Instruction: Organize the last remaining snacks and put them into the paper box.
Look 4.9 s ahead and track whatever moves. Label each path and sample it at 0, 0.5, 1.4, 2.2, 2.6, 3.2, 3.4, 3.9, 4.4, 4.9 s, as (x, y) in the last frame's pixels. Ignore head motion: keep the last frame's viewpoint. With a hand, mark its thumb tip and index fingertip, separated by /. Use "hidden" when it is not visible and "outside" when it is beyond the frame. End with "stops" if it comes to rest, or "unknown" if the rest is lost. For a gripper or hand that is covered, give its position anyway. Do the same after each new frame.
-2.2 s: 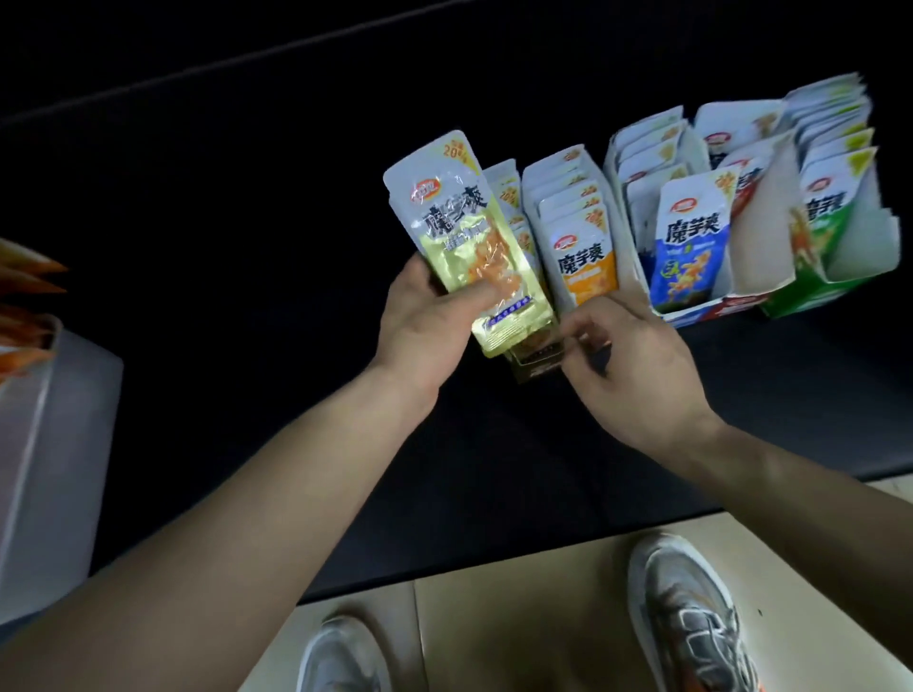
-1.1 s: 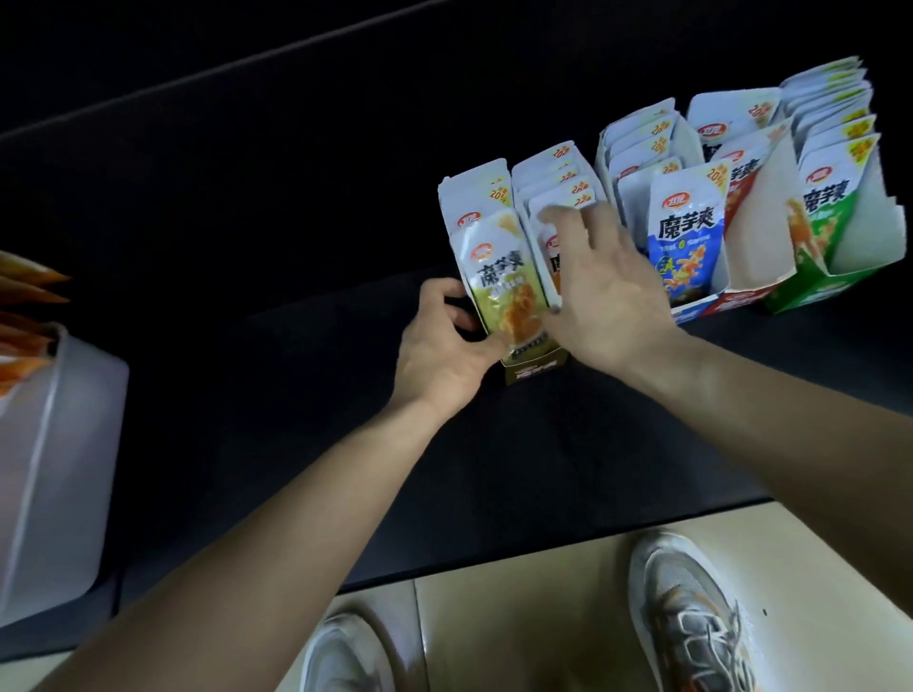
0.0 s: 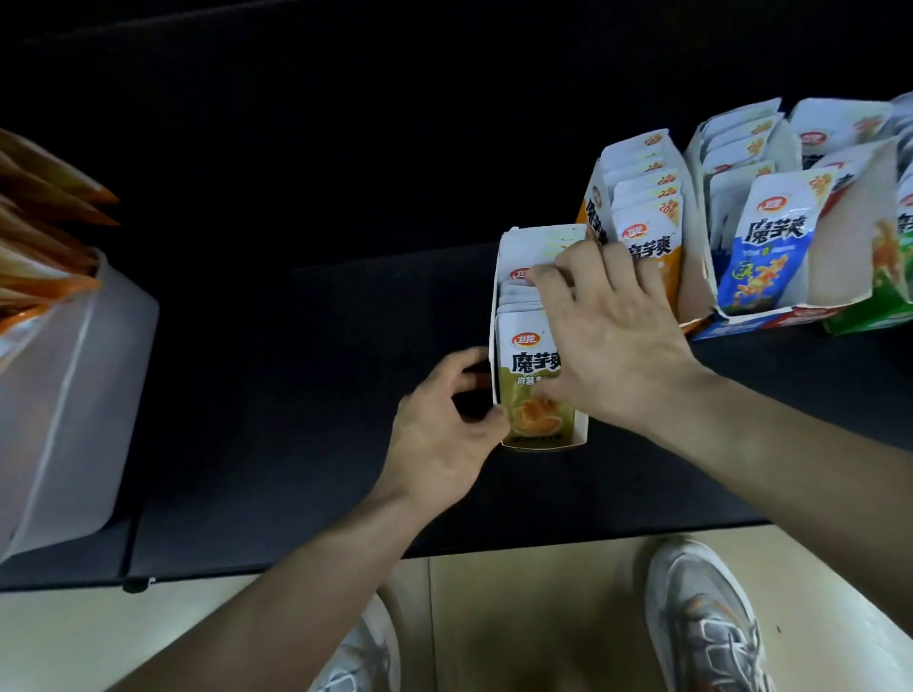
olive snack packets: (534, 368) (536, 370) (540, 389) (539, 328) (540, 322) (538, 322) (543, 326) (544, 332) (548, 333) (551, 324)
olive-brown paper box: (539, 385) (537, 391) (541, 393) (550, 390) (553, 389) stops
left hand: (505, 407)/(492, 349) (508, 404)/(488, 346) (509, 401)/(514, 352) (518, 405)/(520, 347) (521, 405)/(519, 346) (525, 404)/(527, 351) (527, 401)/(525, 348) (525, 402)/(522, 356) stops
right hand: (545, 392)/(555, 273) (546, 400)/(559, 296) (553, 411)/(552, 329) (557, 344)/(561, 271) (552, 336)/(551, 216) (542, 336)/(546, 224) (547, 341)/(546, 212) (542, 362)/(553, 275) (545, 364)/(544, 276) (559, 354)/(548, 243)

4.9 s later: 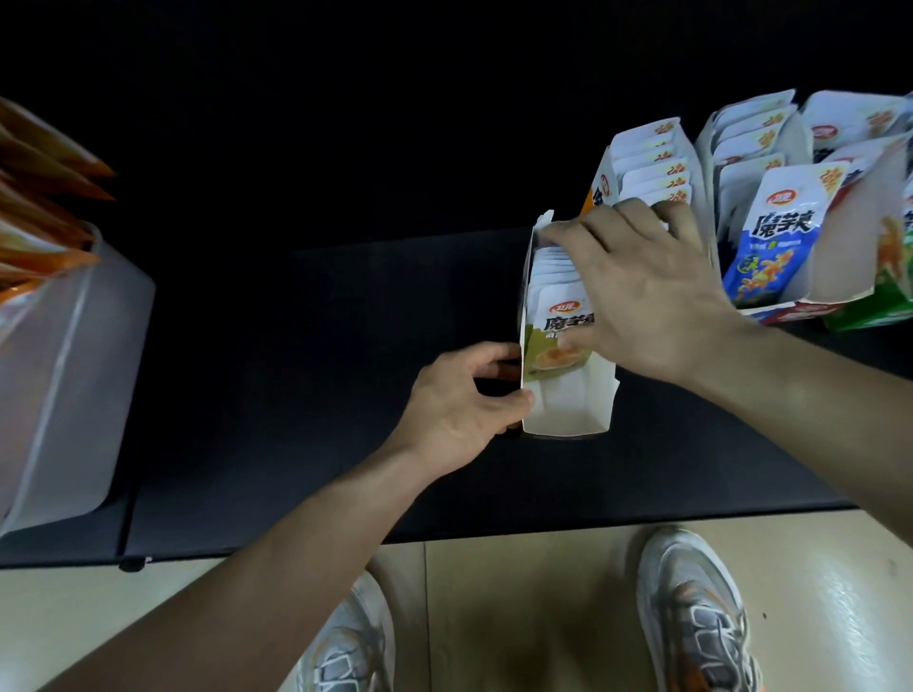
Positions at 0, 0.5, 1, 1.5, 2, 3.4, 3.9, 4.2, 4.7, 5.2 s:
olive snack packets: (558, 314) (556, 312) (573, 308) (553, 261) (541, 228) stops
olive-brown paper box: (566, 378) (569, 380) (589, 368) (586, 318) (579, 276) stops
orange paper box: (678, 217) (678, 217) (678, 217) (678, 217) (674, 268) (663, 337) stops
orange snack packets: (651, 174) (651, 174) (651, 174) (651, 174) (691, 216) (671, 331) (663, 335) (661, 302) (667, 278) (660, 282)
left hand: (534, 393)/(533, 345) (541, 391)/(536, 348) (552, 388)/(530, 303) (550, 327)/(514, 251) (520, 269)/(473, 200) (619, 348)/(597, 302) (619, 349)/(604, 305) stops
right hand: (564, 345)/(558, 231) (555, 325)/(570, 200) (598, 321)/(656, 226) (603, 318)/(595, 250) (644, 343)/(644, 308) (625, 348)/(636, 271) (641, 337)/(625, 283) (660, 304)/(653, 245) (649, 287)/(661, 172) (646, 321)/(654, 172)

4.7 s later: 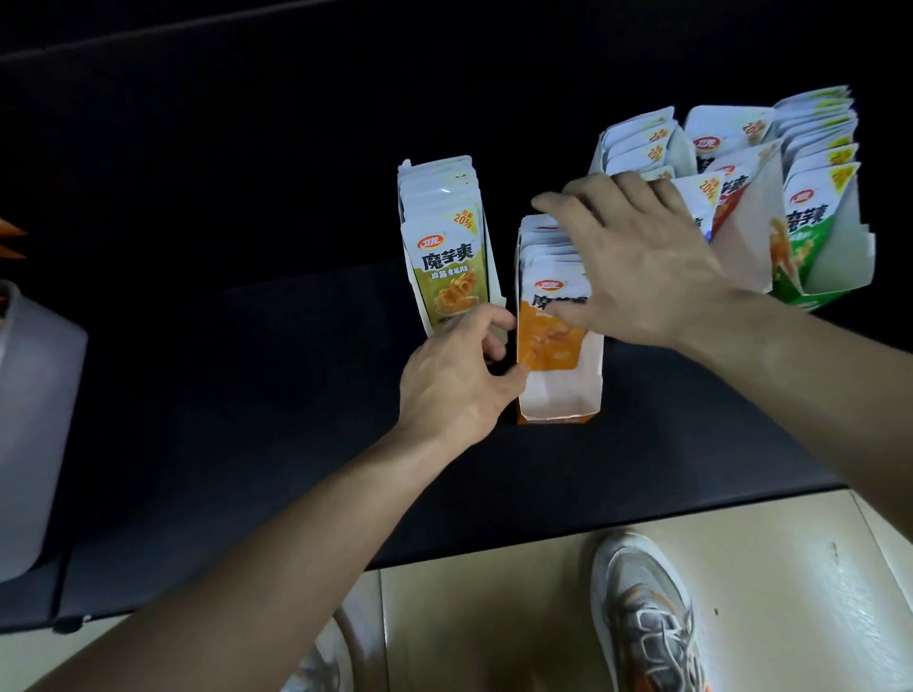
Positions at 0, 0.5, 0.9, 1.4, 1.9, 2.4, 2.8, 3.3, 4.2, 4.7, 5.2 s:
orange paper box: (558, 357) (559, 357) (561, 353) (559, 354) (559, 353) (559, 356) (560, 357) (560, 354) (524, 301) (523, 287) (523, 287)
orange snack packets: (551, 297) (548, 300) (549, 290) (554, 294) (560, 276) (551, 286) (552, 300) (558, 296) (515, 238) stops
blue paper box: (682, 221) (682, 221) (682, 221) (682, 221) (682, 221) (682, 221) (682, 221) (682, 221) (682, 221) (718, 249) (758, 300)
blue snack packets: (690, 200) (690, 200) (690, 200) (690, 200) (690, 200) (690, 200) (690, 200) (690, 200) (690, 200) (694, 223) (717, 266)
left hand: (532, 364)/(517, 324) (534, 363)/(520, 325) (533, 358)/(521, 320) (532, 360)/(512, 320) (532, 360)/(513, 321) (534, 360)/(513, 320) (536, 360)/(515, 324) (496, 344)/(483, 322) (434, 325)/(421, 281) (559, 298)/(560, 262) (623, 332)/(600, 277)
right hand: (558, 302)/(552, 192) (565, 333)/(547, 193) (570, 315)/(547, 195) (570, 305)/(584, 201) (563, 335)/(583, 261) (575, 311)/(586, 213) (559, 341)/(577, 210) (577, 360)/(612, 273) (553, 292)/(552, 194) (661, 318)/(655, 313) (683, 281)/(691, 198)

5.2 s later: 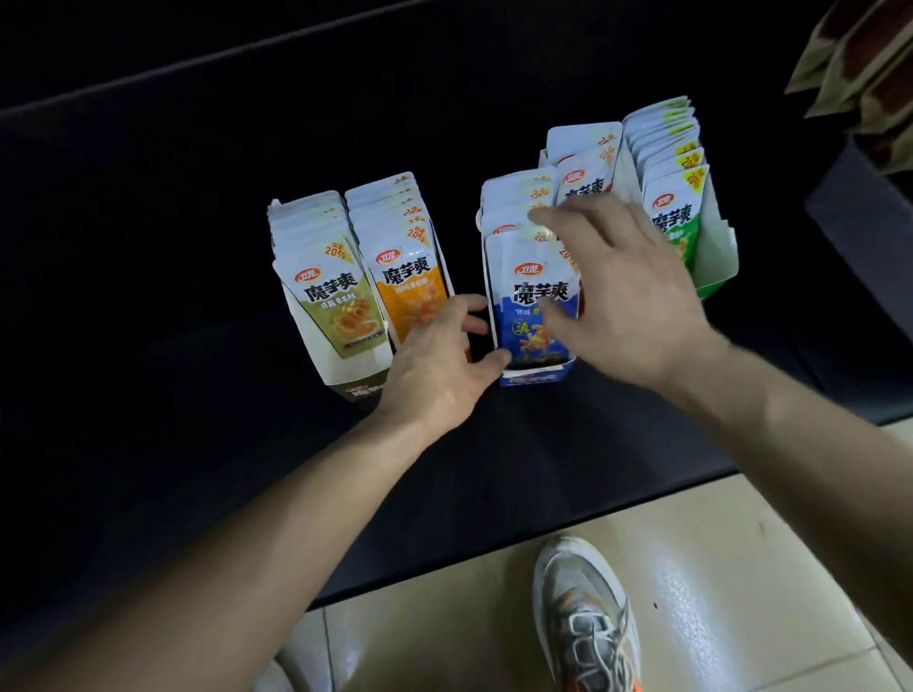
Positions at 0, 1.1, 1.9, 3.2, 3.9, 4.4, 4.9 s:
blue snack packets: (534, 290) (518, 300) (518, 318) (515, 289) (525, 286) (531, 297) (532, 296)
right hand: (545, 297)/(540, 219) (532, 342)/(524, 228) (526, 356)/(523, 276) (519, 333)/(495, 180) (535, 276)/(515, 186) (536, 343)/(533, 190) (528, 338)/(551, 185)

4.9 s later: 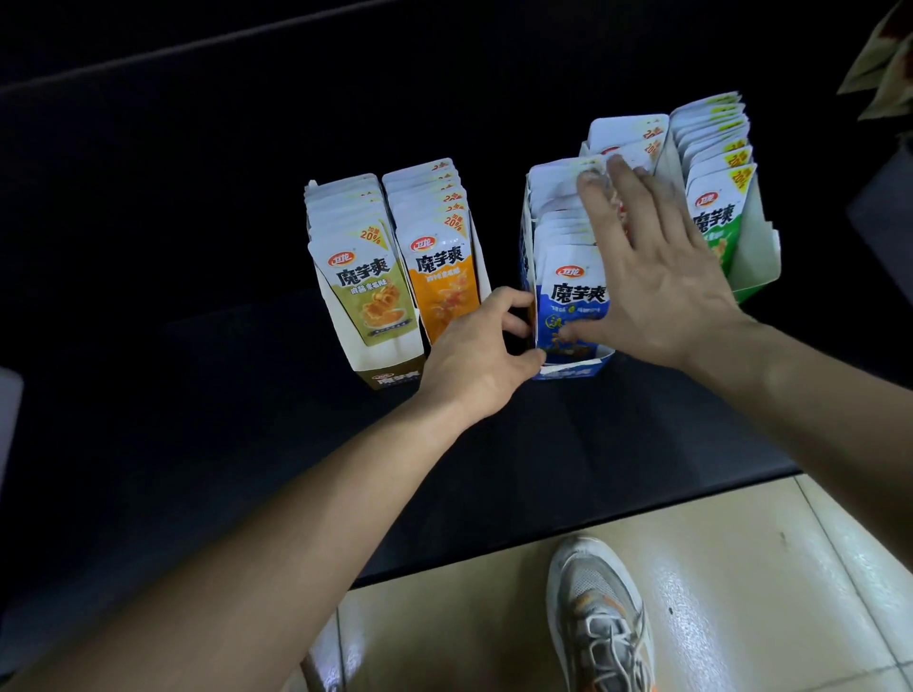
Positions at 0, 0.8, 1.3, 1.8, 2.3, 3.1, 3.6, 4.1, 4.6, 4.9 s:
blue paper box: (569, 325) (540, 311) (529, 303) (510, 309) (522, 295) stops
blue snack packets: (571, 290) (543, 270) (531, 261) (505, 268) (516, 252) stops
red paper box: (660, 174) (660, 174) (660, 174) (660, 174) (650, 239) (626, 316) (618, 316) (609, 312) stops
red snack packets: (631, 147) (631, 147) (631, 147) (631, 147) (634, 181) (602, 255) (598, 266) (587, 251) (587, 258) (587, 248)
left hand: (547, 348)/(533, 295) (386, 335)/(372, 302) (390, 355)/(372, 315) (405, 376)/(379, 326) (519, 322)/(495, 267) (592, 344)/(564, 296) (589, 343)/(562, 301) (581, 342)/(560, 306) stops
right hand: (561, 333)/(596, 176) (516, 365)/(555, 269) (494, 347)/(569, 216) (489, 356)/(526, 229) (604, 332)/(626, 287) (610, 250)/(599, 153) (606, 251)/(603, 203) (608, 238)/(585, 199) (597, 245)/(582, 192) (616, 243)/(589, 160)

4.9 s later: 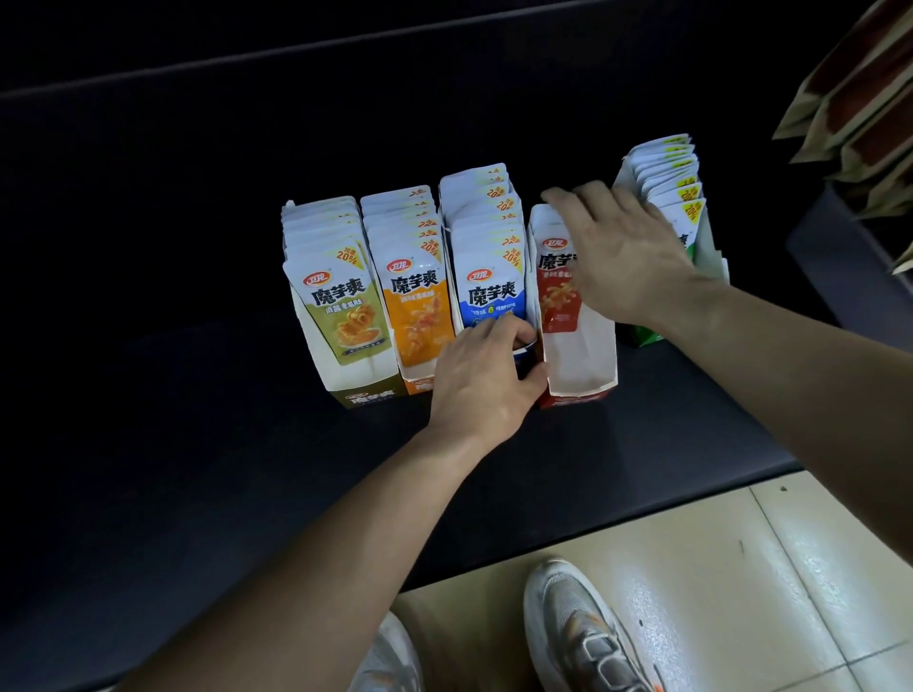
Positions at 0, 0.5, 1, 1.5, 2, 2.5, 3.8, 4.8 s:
red paper box: (576, 334) (572, 332) (554, 289) (553, 284) stops
red snack packets: (556, 271) (564, 265) (543, 225) stops
green paper box: (692, 254) (692, 254) (692, 254) (692, 254) (677, 276) (684, 337) (675, 332) (683, 330)
green snack packets: (671, 191) (671, 191) (671, 191) (671, 191) (692, 222) (718, 282) (682, 294) (688, 269)
left hand: (550, 359)/(530, 327) (549, 358)/(536, 329) (430, 354)/(415, 319) (437, 380)/(408, 332) (525, 360)/(508, 310) (614, 357)/(596, 333) (619, 341)/(617, 290) (622, 341)/(618, 289)
right hand: (583, 267)/(557, 189) (572, 344)/(581, 310) (540, 289)/(564, 252) (526, 305)/(553, 259) (641, 341)/(663, 291) (669, 318)/(675, 261) (641, 327)/(650, 229) (649, 301)/(671, 196)

